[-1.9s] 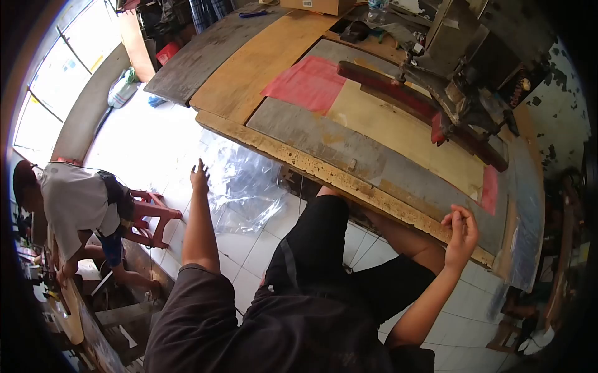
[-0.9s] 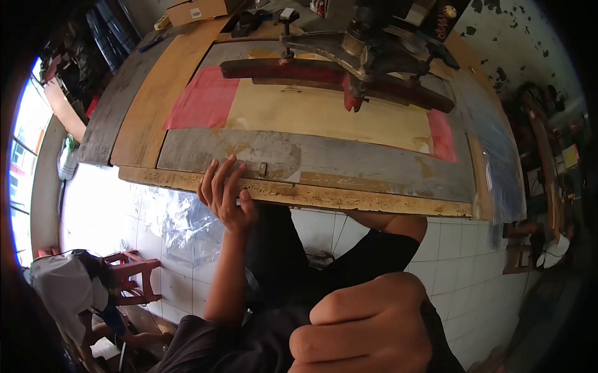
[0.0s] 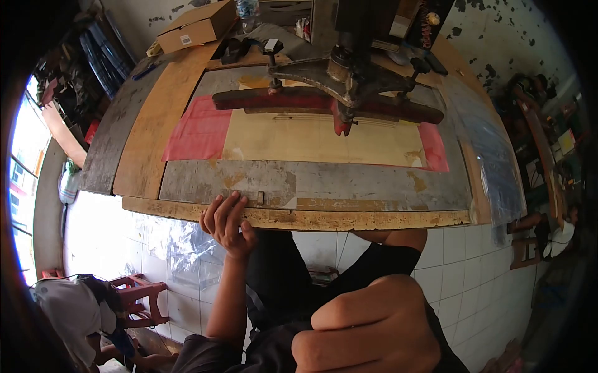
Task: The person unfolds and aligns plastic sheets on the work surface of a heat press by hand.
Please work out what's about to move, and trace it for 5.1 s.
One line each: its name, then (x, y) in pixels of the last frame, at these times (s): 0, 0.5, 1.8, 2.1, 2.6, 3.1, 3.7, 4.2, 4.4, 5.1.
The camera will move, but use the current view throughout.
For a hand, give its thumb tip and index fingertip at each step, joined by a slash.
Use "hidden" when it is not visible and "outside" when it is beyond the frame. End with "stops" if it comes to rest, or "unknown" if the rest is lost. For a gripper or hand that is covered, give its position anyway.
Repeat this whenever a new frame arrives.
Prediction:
left hand: (244, 219)/(242, 199) (244, 220)/(242, 200) (245, 224)/(241, 203) (243, 224)/(240, 203) (215, 159)/(210, 145) (218, 158)/(213, 154) stops
right hand: (317, 337)/(340, 349) outside (446, 188)/(457, 173) (452, 184)/(458, 173) (458, 175)/(462, 175) (457, 157)/(462, 163) stops

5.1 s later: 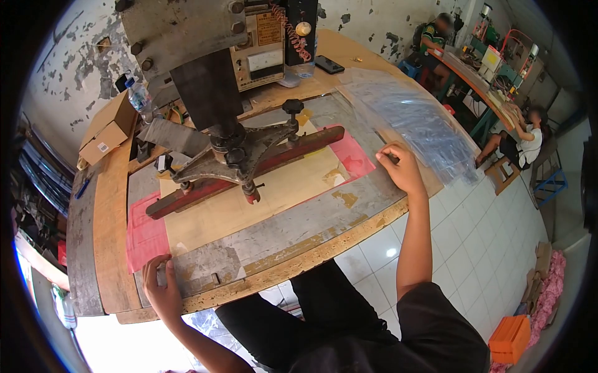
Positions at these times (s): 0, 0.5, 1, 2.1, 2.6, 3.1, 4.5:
clear plastic sheet: hidden hidden hidden (422, 130) (431, 128) (464, 133) (406, 251)
left hand: (168, 263)/(166, 260) (168, 264)/(166, 260) (168, 264)/(166, 260) (167, 266)/(165, 261) (167, 267)/(165, 264) (169, 268)/(166, 264) (212, 315)/(204, 286)
right hand: (378, 156)/(383, 157) (378, 156)/(383, 156) (379, 156)/(383, 157) (435, 154)/(440, 144) (483, 117)/(474, 119) (561, 135)/(548, 100) (570, 159)/(564, 123)

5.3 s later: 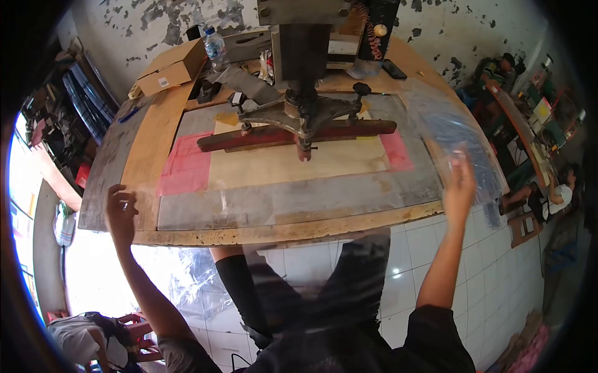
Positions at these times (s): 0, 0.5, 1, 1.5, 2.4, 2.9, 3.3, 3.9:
clear plastic sheet: (294, 228) (278, 214) (272, 207) (273, 208) (273, 218) stops
left hand: (129, 196)/(124, 187) (252, 227)/(237, 197) (248, 194)/(241, 181) (258, 208)/(260, 193) (252, 205)/(251, 194) (250, 204)/(245, 187) stops
right hand: (458, 161)/(456, 155) (376, 189)/(379, 167) (380, 168)/(382, 165) stops

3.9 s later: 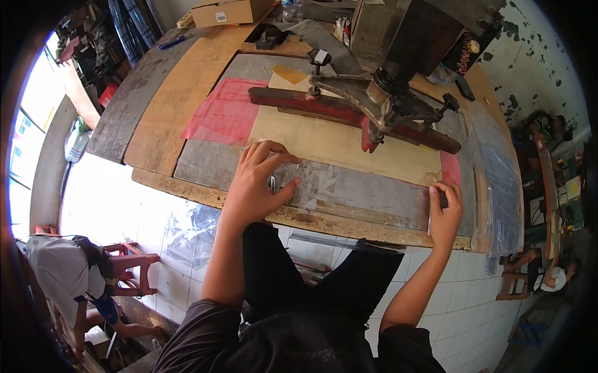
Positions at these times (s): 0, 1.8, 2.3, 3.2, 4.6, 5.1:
left hand: (294, 181)/(295, 162) (294, 181)/(294, 164) (294, 182)/(294, 165) (294, 182)/(295, 165) (293, 183)/(295, 165) (302, 214)/(308, 199)

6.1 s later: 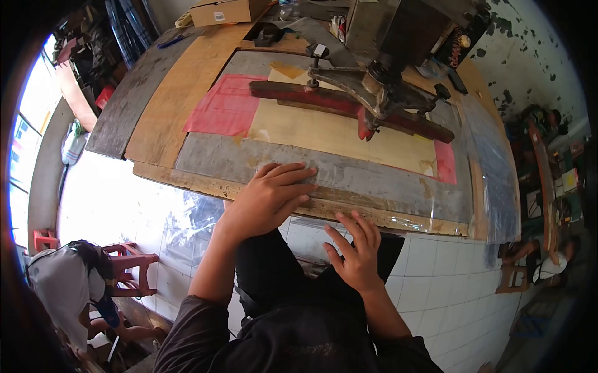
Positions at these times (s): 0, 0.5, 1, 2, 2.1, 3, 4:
clear plastic sheet: (313, 194) (311, 195) (308, 194) (312, 198) (313, 197) (318, 216) (310, 247)
left hand: (303, 199)/(313, 187) (301, 206)/(313, 189) (302, 207)/(313, 189) (313, 206)/(312, 181) (315, 203)/(305, 181) (316, 251)/(318, 250) (319, 235)/(307, 235)
right hand: (327, 245)/(327, 228) (328, 241)/(327, 231) (328, 240)/(327, 231) (374, 237)/(384, 225) (373, 235)/(387, 221) (379, 229)/(389, 215) (405, 273)/(410, 273)

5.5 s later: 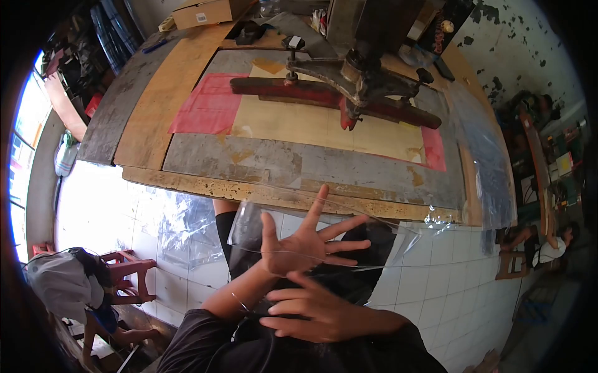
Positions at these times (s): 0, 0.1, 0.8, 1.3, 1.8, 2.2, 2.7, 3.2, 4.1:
clear plastic sheet: (322, 250) (323, 248) (294, 242) (293, 247) (301, 246) (297, 260) (338, 272) (333, 259) (296, 253)
left hand: (260, 209)/(328, 188) (240, 211)/(319, 186) (163, 227)/(243, 167) (143, 226)/(179, 173) (168, 202)/(193, 199) (116, 254)/(168, 275) (272, 269)/(276, 254) (251, 255)/(279, 265) (254, 225)/(283, 253)
right hand: (287, 329)/(271, 314) (330, 314)/(350, 279) (418, 278)/(420, 247) (413, 258)/(404, 242) (422, 258)/(418, 227) (440, 285)/(437, 261) (453, 289)/(453, 264) (444, 251)/(445, 226) (320, 257)/(343, 232)

